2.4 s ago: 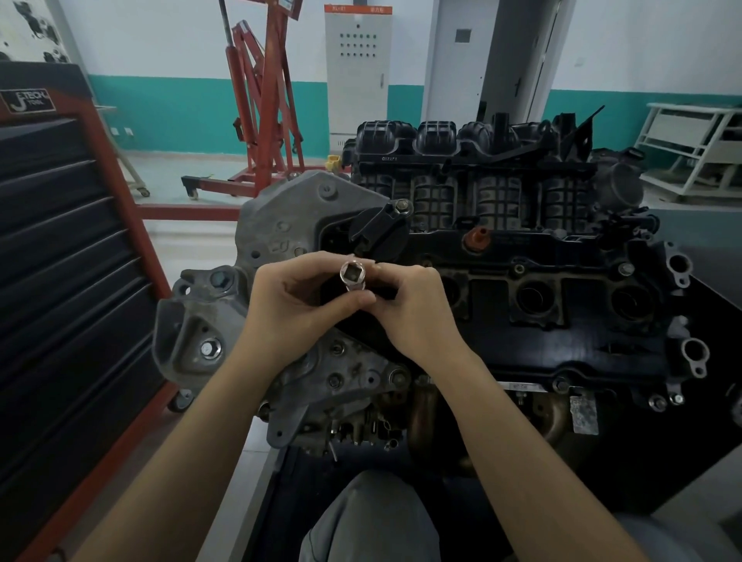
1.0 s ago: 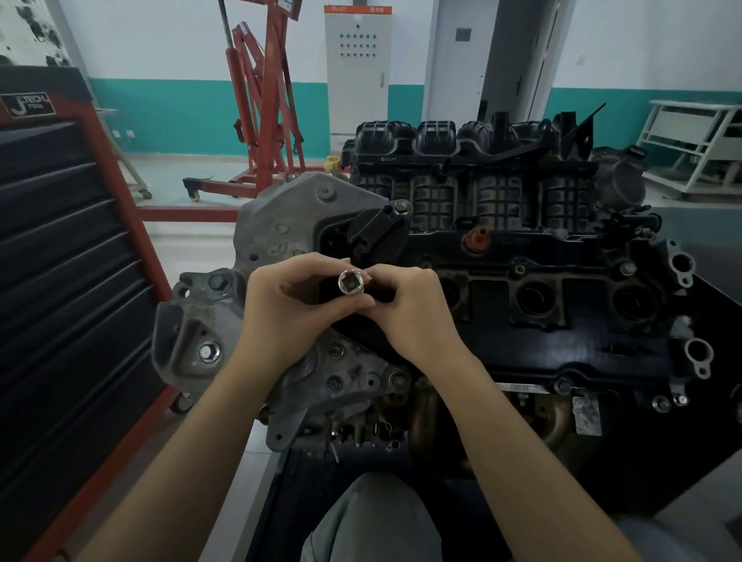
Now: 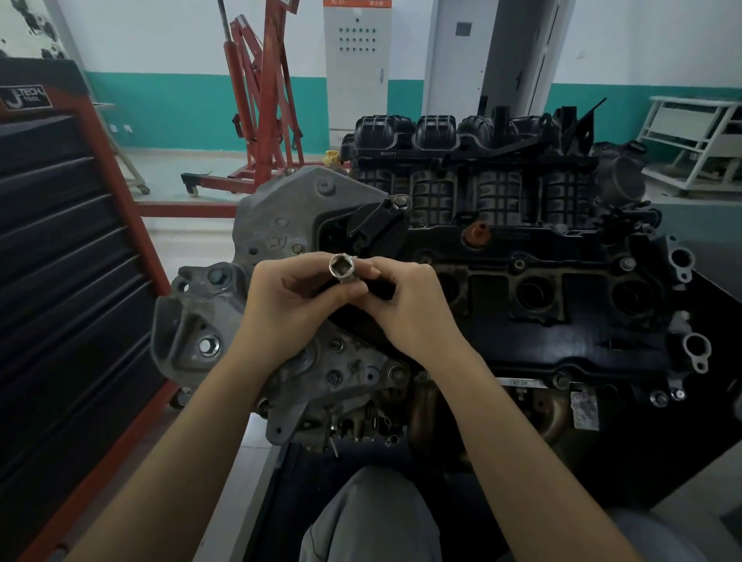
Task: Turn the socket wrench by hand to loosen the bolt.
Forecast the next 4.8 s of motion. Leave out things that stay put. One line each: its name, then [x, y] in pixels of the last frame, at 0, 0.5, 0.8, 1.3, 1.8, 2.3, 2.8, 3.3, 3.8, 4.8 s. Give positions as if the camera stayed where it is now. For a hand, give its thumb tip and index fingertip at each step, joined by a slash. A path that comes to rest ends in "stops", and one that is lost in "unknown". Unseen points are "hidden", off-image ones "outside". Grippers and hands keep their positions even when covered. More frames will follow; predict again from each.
left hand: [363, 285]/[370, 262] [361, 288]/[367, 260] [360, 286]/[362, 255] [358, 281]/[361, 245] [359, 283]/[364, 252] [363, 287]/[363, 251] [367, 288]/[361, 262] [358, 277]/[352, 249] [363, 281]/[354, 251] [362, 278]/[363, 235]
right hand: [345, 290]/[342, 267] [347, 290]/[342, 271] [342, 289]/[342, 272] [344, 283]/[338, 264] [347, 285]/[340, 268] [349, 286]/[343, 263] [352, 286]/[344, 274] [341, 288]/[350, 278] [338, 291]/[352, 282] [345, 289]/[342, 275]

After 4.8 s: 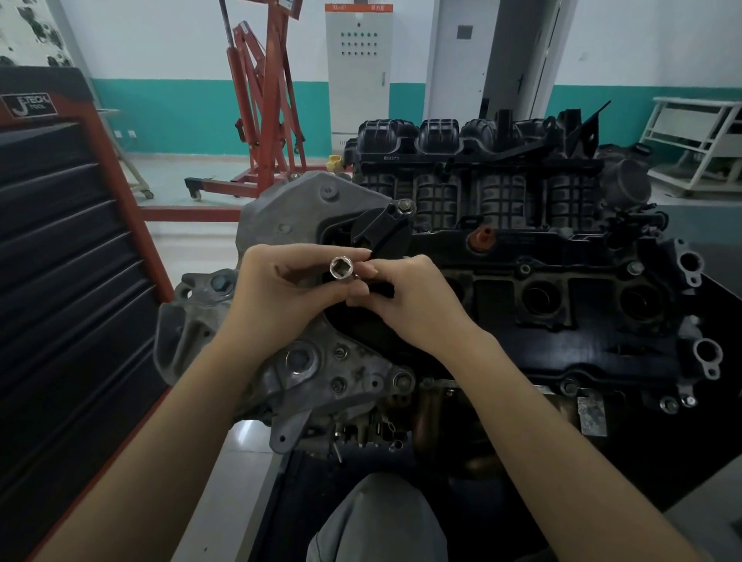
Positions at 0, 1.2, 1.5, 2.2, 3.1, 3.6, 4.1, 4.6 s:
left hand: [366, 284]/[367, 242] [370, 292]/[372, 268] [371, 295]/[371, 258] [363, 292]/[368, 257] [367, 291]/[373, 261] stops

